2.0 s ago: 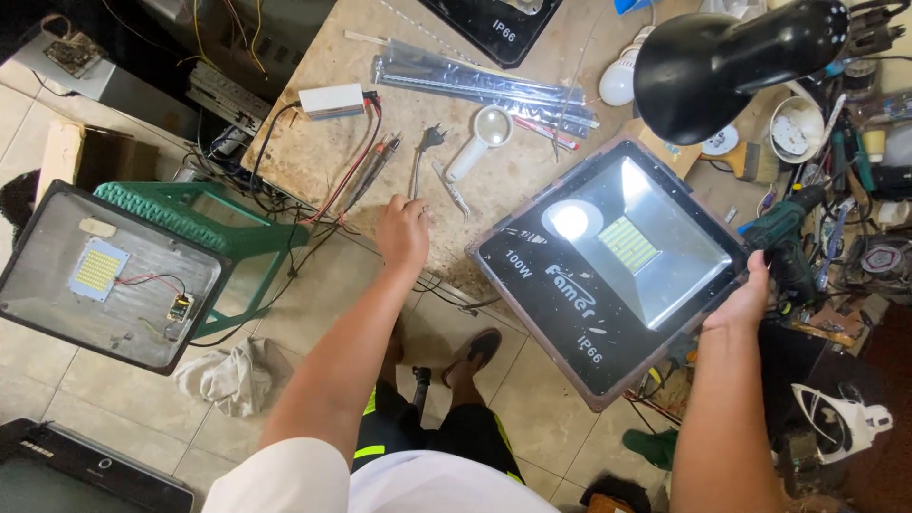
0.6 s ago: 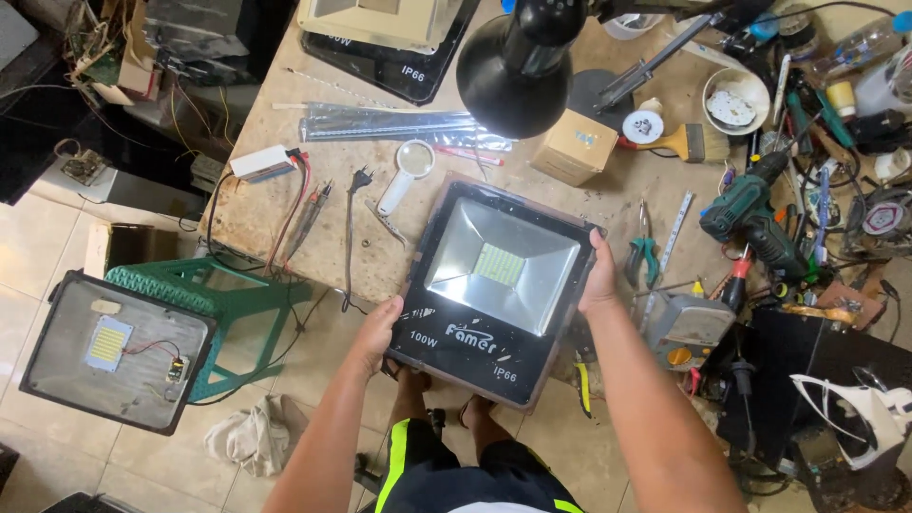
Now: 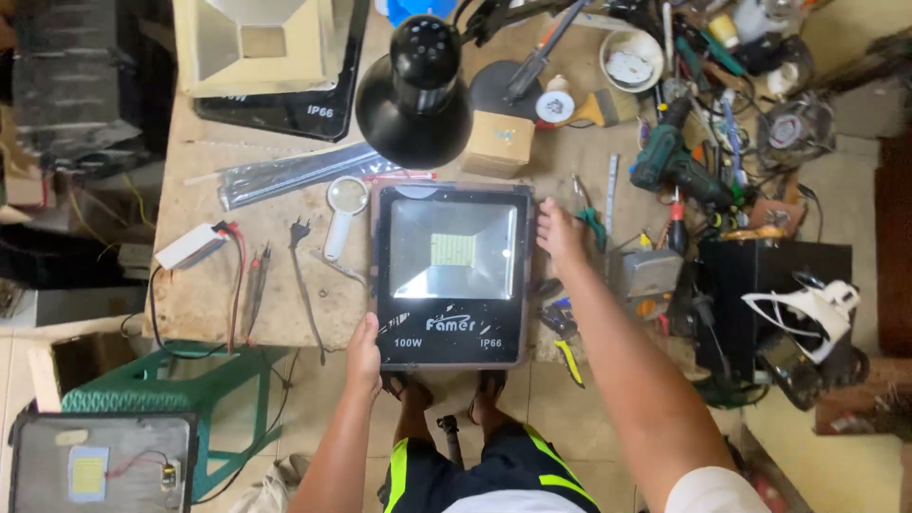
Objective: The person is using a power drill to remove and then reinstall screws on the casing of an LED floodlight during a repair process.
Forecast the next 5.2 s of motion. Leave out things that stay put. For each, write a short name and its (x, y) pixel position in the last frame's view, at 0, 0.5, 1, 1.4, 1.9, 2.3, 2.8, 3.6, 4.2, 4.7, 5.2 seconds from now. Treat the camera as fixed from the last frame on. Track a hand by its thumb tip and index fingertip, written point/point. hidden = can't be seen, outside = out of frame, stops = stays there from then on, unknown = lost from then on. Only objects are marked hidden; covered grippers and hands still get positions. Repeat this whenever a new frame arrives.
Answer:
black Famer 100W LED floodlight: (450, 274) (467, 264) stops
green cordless drill: (664, 151) (664, 151) (670, 150) (754, 134) (666, 410) (634, 465) (620, 456) (625, 436) (620, 432) (625, 435) (631, 433)
left hand: (372, 315)/(373, 313) (351, 342)/(343, 331) (345, 363)/(323, 353) (390, 313)/(376, 306) (487, 353)/(485, 340) (537, 362)/(540, 357) (533, 359)/(542, 359) (538, 362)/(545, 356) (537, 375)/(558, 349) (538, 359)/(548, 355) (541, 358)/(544, 356)
right hand: (553, 198)/(545, 204) (681, 203)/(704, 173) (679, 182)/(696, 141) (745, 184)/(746, 152) (652, 434)/(661, 418) (614, 485)/(626, 470) (604, 481)/(614, 482) (603, 459)/(611, 457) (598, 455)/(612, 448) (602, 460)/(612, 450) (613, 456)/(623, 455)

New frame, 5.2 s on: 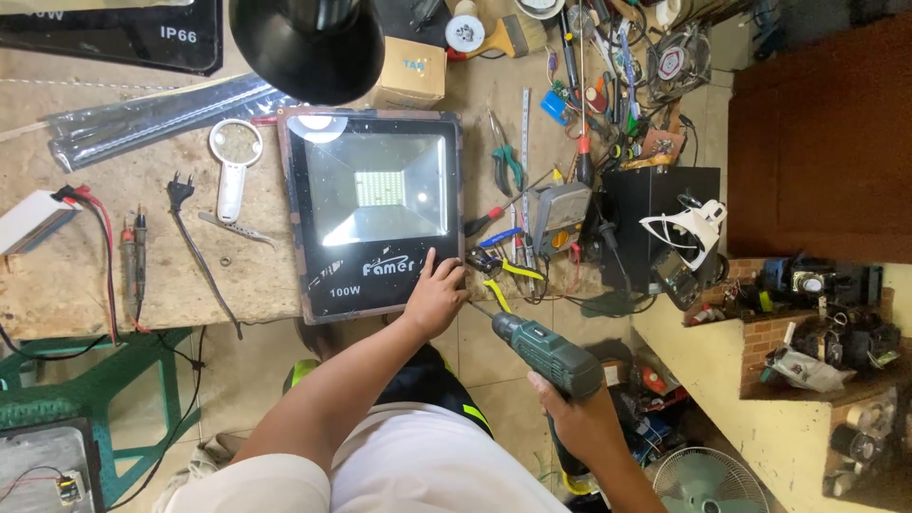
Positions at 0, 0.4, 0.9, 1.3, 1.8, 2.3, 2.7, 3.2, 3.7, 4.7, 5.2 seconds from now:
green cordless drill: (550, 355) (589, 364) (631, 301) (615, 224) (615, 252) (599, 201) (581, 147) (588, 125) (577, 74) (572, 80) (565, 76)
left hand: (464, 298)/(467, 296) (462, 297)/(469, 295) (465, 304)/(467, 295) (469, 299)/(466, 297) (472, 298)/(472, 298) (471, 299)/(467, 300) (471, 295)/(471, 290) (465, 299)/(467, 239) stops
right hand: (535, 378)/(543, 374) (573, 385)/(571, 379) (616, 321)/(603, 327) (599, 234)/(599, 257) (594, 266)/(595, 286) (578, 219)/(573, 238) (560, 166)/(559, 196) (563, 146)/(565, 177) (554, 115)/(568, 153) stops

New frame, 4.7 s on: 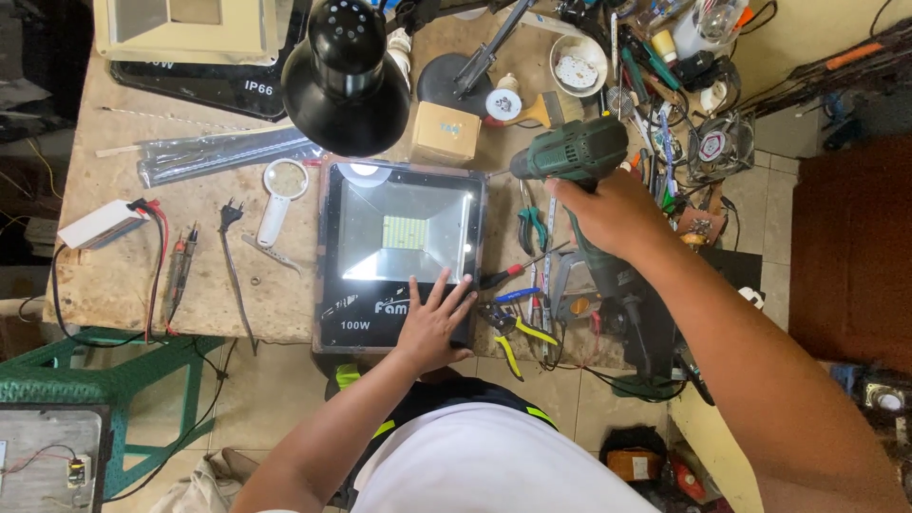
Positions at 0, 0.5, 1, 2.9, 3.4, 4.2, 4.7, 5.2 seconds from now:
green cordless drill: (573, 152) (567, 148) (610, 174) (427, 455) (361, 438) (333, 423) (343, 423) (353, 423)
left hand: (469, 354)/(478, 296) (468, 353)/(476, 298) (466, 350)/(476, 297) (328, 355)/(311, 332) (343, 352)/(332, 336) (343, 352)/(339, 336) (328, 353)/(320, 332) (334, 349)/(337, 341)
right hand: (557, 187)/(565, 223) (556, 184)/(567, 222) (588, 200)/(586, 217) (412, 484)/(429, 455) (349, 464)/(369, 449) (321, 455)/(354, 433) (331, 455)/(364, 430) (343, 455)/(373, 432)

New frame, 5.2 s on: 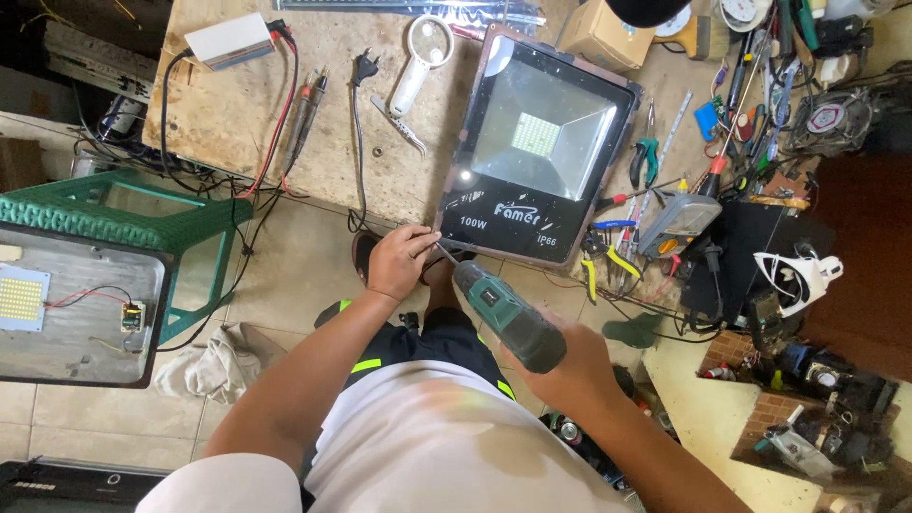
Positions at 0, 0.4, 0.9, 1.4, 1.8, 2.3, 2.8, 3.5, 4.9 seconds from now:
green cordless drill: (509, 315) (584, 338) (661, 368) (650, 366) (648, 363) (670, 384) (670, 402) (723, 389) (596, 1)
left hand: (432, 245)/(437, 238) (436, 243)/(435, 240) (472, 244)/(469, 237) (526, 271)/(528, 268) (524, 276)/(527, 268) (546, 271)/(544, 273) (546, 272)/(556, 268) (618, 162)/(624, 158) (499, 51)/(485, 32)
right hand: (505, 342)/(522, 327) (564, 362)/(577, 353) (637, 376)/(641, 367) (622, 374)/(630, 375) (619, 375)/(633, 369) (649, 394)/(654, 382) (650, 413)/(649, 399) (702, 393)/(703, 381) (577, 32)/(596, 75)

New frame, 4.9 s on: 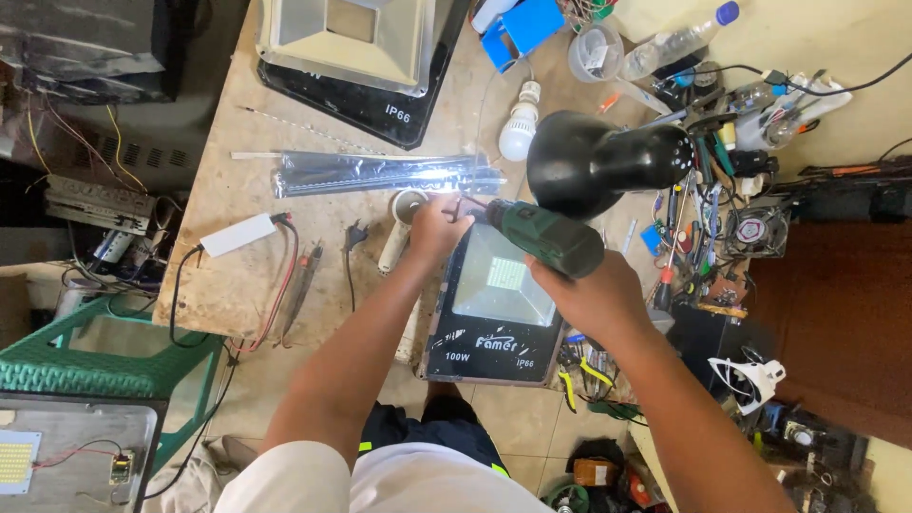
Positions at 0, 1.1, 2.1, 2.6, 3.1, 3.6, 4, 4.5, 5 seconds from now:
black Famer 100W LED floodlight: (499, 296) (499, 296) (499, 296) (499, 296) (499, 296) (499, 296) (499, 296) (499, 296) (522, 290)
green cordless drill: (547, 237) (505, 293) (523, 263) (542, 242) (547, 239) (612, 299) (727, 279) (669, 220) (663, 227)
left hand: (473, 220)/(459, 200) (469, 203)/(466, 200) (467, 206)/(468, 200) (467, 206)/(467, 201) (468, 209)/(466, 198) (464, 204)/(467, 200) (460, 203)/(456, 204) (436, 201)/(433, 204) (455, 194)/(440, 192)
right hand: (535, 262)/(553, 286) (511, 317)/(524, 301) (511, 287)/(526, 301) (515, 264)/(530, 292) (522, 264)/(532, 297) (585, 311)/(578, 308) (712, 315)/(725, 297) (678, 250)/(690, 219) (637, 264)/(641, 246)

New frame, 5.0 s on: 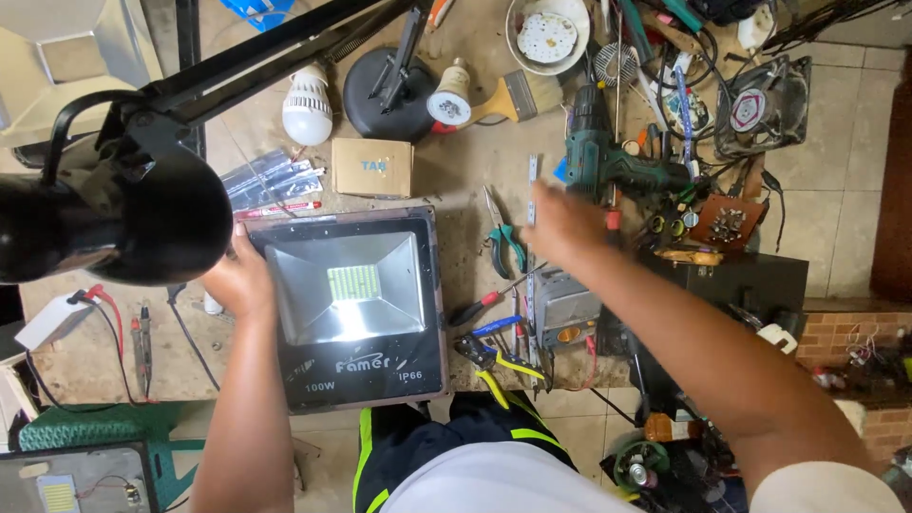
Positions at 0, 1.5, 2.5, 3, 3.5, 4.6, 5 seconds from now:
left hand: (240, 220)/(218, 225) (242, 217)/(231, 229) (245, 223)/(227, 229) (223, 211)/(222, 228) (468, 270)/(469, 265) (280, 318)/(267, 313) (278, 317)/(270, 311)
right hand: (534, 228)/(540, 199) (486, 318)/(486, 306) (511, 238)/(505, 249) (495, 248)/(496, 243) (526, 325)/(525, 316) (436, 323)/(453, 301) (435, 321)/(451, 300)

